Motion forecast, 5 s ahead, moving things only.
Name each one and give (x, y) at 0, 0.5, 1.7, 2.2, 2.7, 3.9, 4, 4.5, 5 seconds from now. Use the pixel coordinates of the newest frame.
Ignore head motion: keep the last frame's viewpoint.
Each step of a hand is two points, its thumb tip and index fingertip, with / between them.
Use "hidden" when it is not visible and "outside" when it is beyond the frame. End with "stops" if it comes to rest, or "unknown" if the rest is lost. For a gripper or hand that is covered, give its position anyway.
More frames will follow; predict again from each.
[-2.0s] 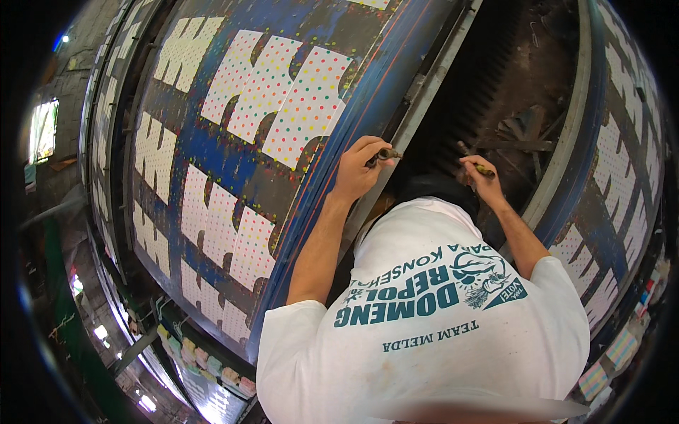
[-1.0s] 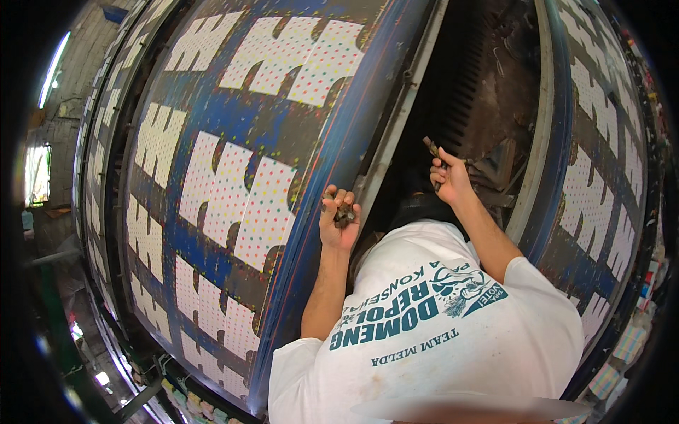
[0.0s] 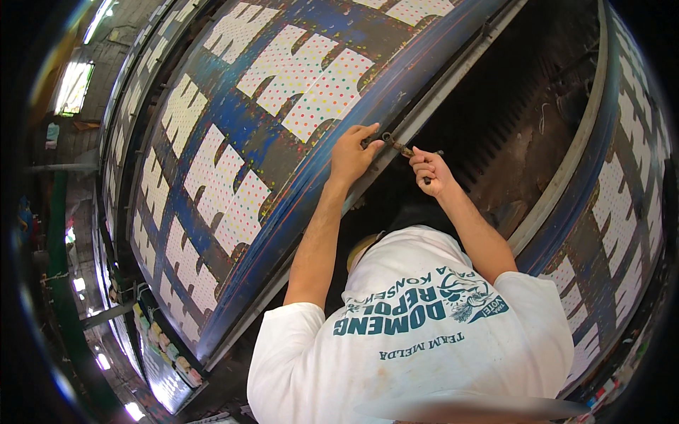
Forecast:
Y-shaped socket wrench: (417, 157) (420, 156) (461, 155) (494, 103) (505, 62) (500, 64) (499, 67) (517, 85) (522, 60)
bunch of metal rail stoppers: (370, 142) (380, 141) (327, 126) (403, 86) (463, 32) (470, 37) (469, 37) (472, 36) (431, 19)
left hand: (381, 143)/(375, 128) (393, 146)/(389, 133) (308, 117)/(319, 108) (391, 72)/(396, 68) (473, 37)/(470, 29) (480, 44)/(476, 37) (480, 45)/(475, 38) (484, 46)/(480, 38) (415, 8)/(423, 9)
right hand: (416, 146)/(419, 154) (414, 151)/(413, 156) (457, 147)/(454, 142) (487, 96)/(481, 95) (503, 56)/(501, 59) (497, 59)/(492, 56) (497, 66)/(493, 62) (522, 93)/(512, 87) (516, 59)/(511, 54)

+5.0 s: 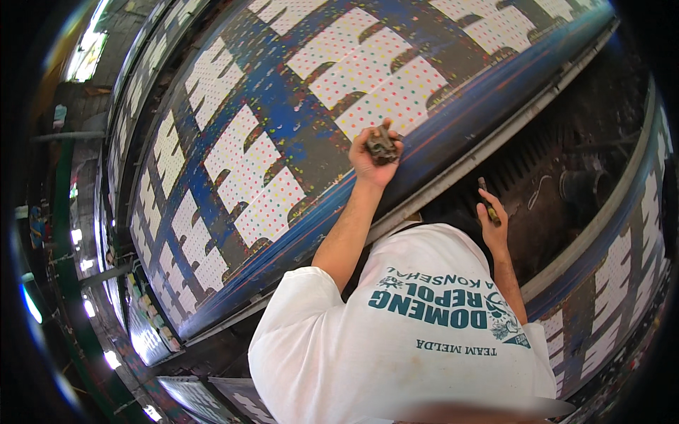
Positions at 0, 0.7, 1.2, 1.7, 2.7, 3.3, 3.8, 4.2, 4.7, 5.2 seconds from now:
Y-shaped socket wrench: (489, 206) (464, 189) (462, 192) (497, 161) (555, 112) (552, 115) (555, 112) (557, 117) (557, 120) (578, 153)
bunch of metal rail stoppers: (381, 147) (256, 76) (265, 79) (264, 71) (264, 71) (264, 71) (264, 71) (264, 71) (264, 71) hidden
left hand: (364, 131)/(374, 133) (264, 72)/(259, 77) (253, 67)/(246, 74) (371, 107)/(366, 103) (543, 82)/(541, 74) (542, 84)/(544, 76) (539, 85)/(542, 79) (539, 89)/(545, 81) (545, 91)/(551, 85) (554, 89)/(554, 86)
right hand: (480, 205)/(481, 192) (453, 187)/(451, 179) (450, 190)/(450, 182) (495, 158)/(489, 154) (555, 106)/(550, 105) (551, 108)/(553, 113) (554, 106)/(554, 109) (555, 119)/(553, 112) (563, 133)/(560, 127) (582, 156)/(577, 146)

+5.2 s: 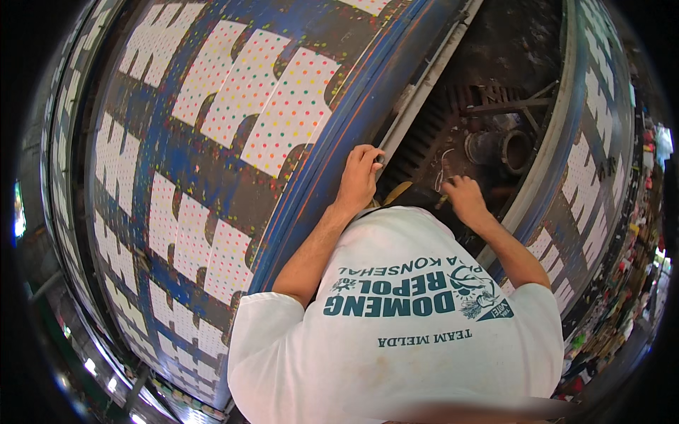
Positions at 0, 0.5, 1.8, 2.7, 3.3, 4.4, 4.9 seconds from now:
Y-shaped socket wrench: (446, 194) (455, 159) (469, 50) (470, 58) (500, 48) outside outside
bunch of metal rail stoppers: (379, 160) (383, 124) (452, 18) (461, 18) outside outside outside
left hand: (381, 162)/(382, 152) (375, 110)/(385, 109) (449, 27)/(442, 21) (455, 32)/(453, 22) outside outside outside
right hand: (451, 196)/(444, 185) (448, 159)/(450, 149) (466, 45)/(461, 44) (479, 70)/(470, 62) (498, 49)/(495, 41) outside outside

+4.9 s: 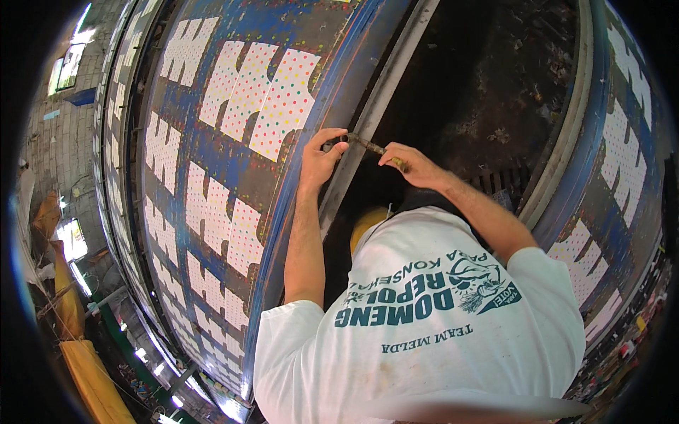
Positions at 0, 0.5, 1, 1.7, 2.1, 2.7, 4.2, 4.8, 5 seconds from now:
Y-shaped socket wrench: (389, 157) (415, 151) (473, 115) (466, 12) (462, 12) (460, 8) (465, 12) (464, 12) (469, 9)
bunch of metal rail stoppers: (332, 143) (329, 137) (331, 93) outside outside stops
left hand: (348, 145)/(344, 133) (334, 140)/(330, 127) (311, 78)/(319, 79) outside outside outside outside stops
right hand: (388, 163)/(384, 162) (426, 159)/(409, 154) (476, 111)/(466, 103) (470, 9)/(459, 9) (463, 6)/(453, 8) (459, 12)/(455, 9) (466, 10)/(453, 9) (461, 15)/(450, 7) (472, 12)/(460, 5)

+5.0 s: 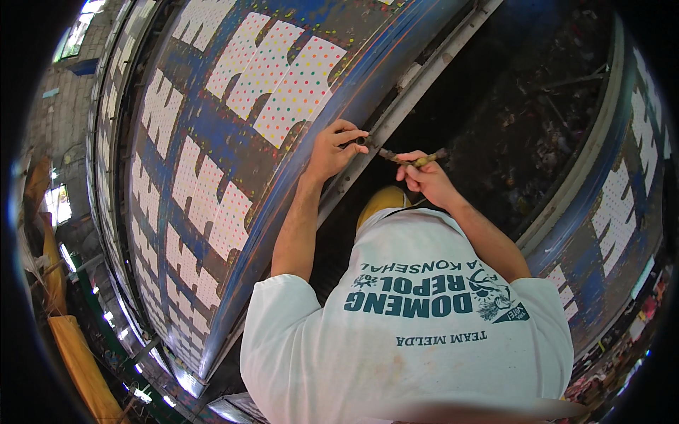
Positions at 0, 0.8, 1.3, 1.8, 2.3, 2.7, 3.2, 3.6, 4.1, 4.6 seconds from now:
Y-shaped socket wrench: (410, 163) (429, 139) (403, 114) (391, 115) (402, 111) (455, 73) (502, 43) (496, 37) stops
bunch of metal rail stoppers: (348, 142) (243, 139) (187, 114) (193, 114) stops
left hand: (368, 151)/(365, 134) (228, 138)/(235, 131) (188, 108)/(188, 110) (178, 108)/(186, 115) (188, 128)/(183, 128) (207, 100)/(199, 98) (453, 1)/outside (469, 10)/(467, 5) (466, 14)/(466, 5) (464, 17)/(465, 7)
right hand: (410, 169)/(400, 157) (431, 142)/(420, 129) (408, 116)/(397, 105) (394, 117)/(383, 109) (405, 113)/(393, 106) (459, 72)/(444, 67) (502, 38)/(493, 39) (494, 32)/(489, 36) (494, 36)/(486, 33) (500, 48)/(496, 44)

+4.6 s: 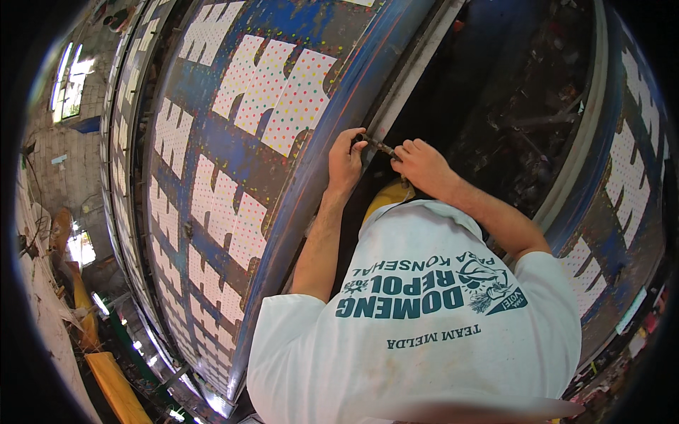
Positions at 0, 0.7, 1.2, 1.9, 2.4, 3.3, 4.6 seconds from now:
Y-shaped socket wrench: (399, 159) (389, 134) (468, 92) (484, 24) (478, 23) (497, 20) outside
bunch of metal rail stoppers: (360, 138) (352, 104) (295, 81) outside outside outside outside
left hand: (362, 143)/(361, 130) (362, 108)/(354, 93) (279, 72)/(287, 65) outside (445, 2)/outside outside outside
right hand: (404, 167)/(400, 163) (397, 147)/(388, 139) (463, 92)/(462, 78) (486, 18)/(474, 20) (477, 19)/(475, 20) (499, 25)/(490, 13) outside

